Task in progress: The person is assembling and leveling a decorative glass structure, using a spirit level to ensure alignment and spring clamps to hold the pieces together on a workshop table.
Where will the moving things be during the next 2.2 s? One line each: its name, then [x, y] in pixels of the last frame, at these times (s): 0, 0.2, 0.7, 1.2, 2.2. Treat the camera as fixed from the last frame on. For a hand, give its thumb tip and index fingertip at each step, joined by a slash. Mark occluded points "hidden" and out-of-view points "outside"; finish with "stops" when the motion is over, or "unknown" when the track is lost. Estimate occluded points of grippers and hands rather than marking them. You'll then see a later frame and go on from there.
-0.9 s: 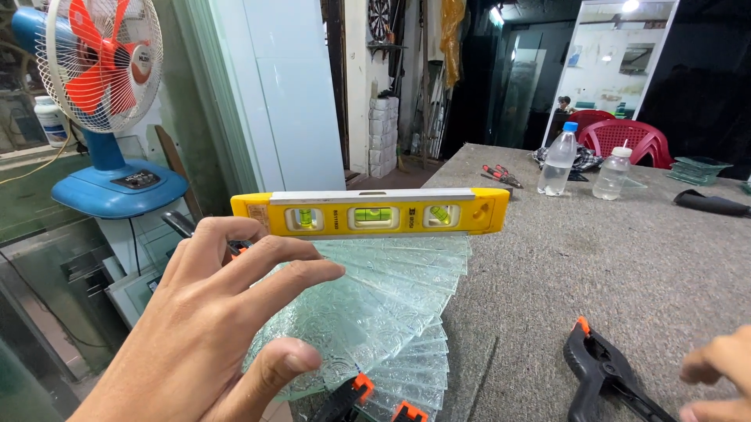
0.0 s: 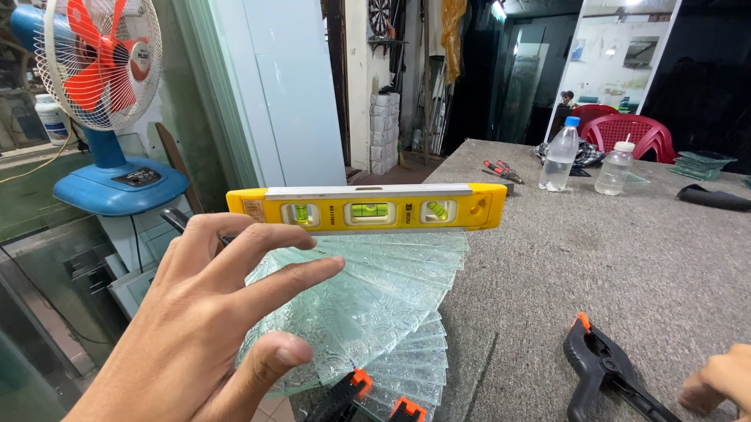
left hand: [312, 328]/[346, 262] [308, 337]/[343, 261] [319, 337]/[345, 264] stops
right hand: outside/[685, 409] outside/[715, 416] [716, 401]/[705, 388] [709, 398]/[707, 400] [714, 399]/[708, 389]

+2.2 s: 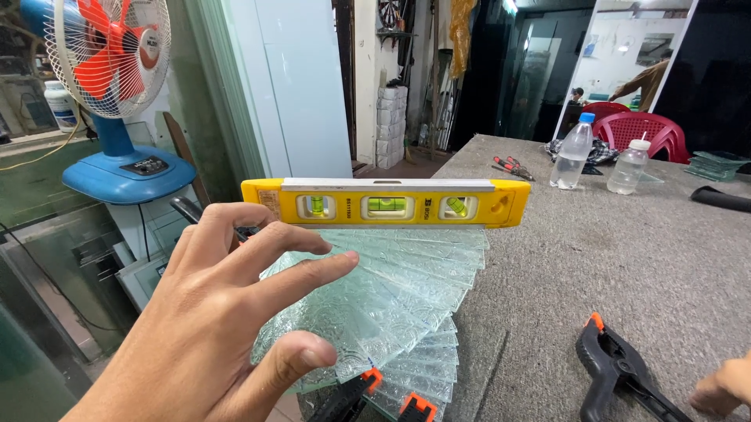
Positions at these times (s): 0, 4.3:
left hand: [336, 342]/[360, 264] [334, 376]/[357, 269]
right hand: [722, 404]/[716, 395] outside/[706, 413]

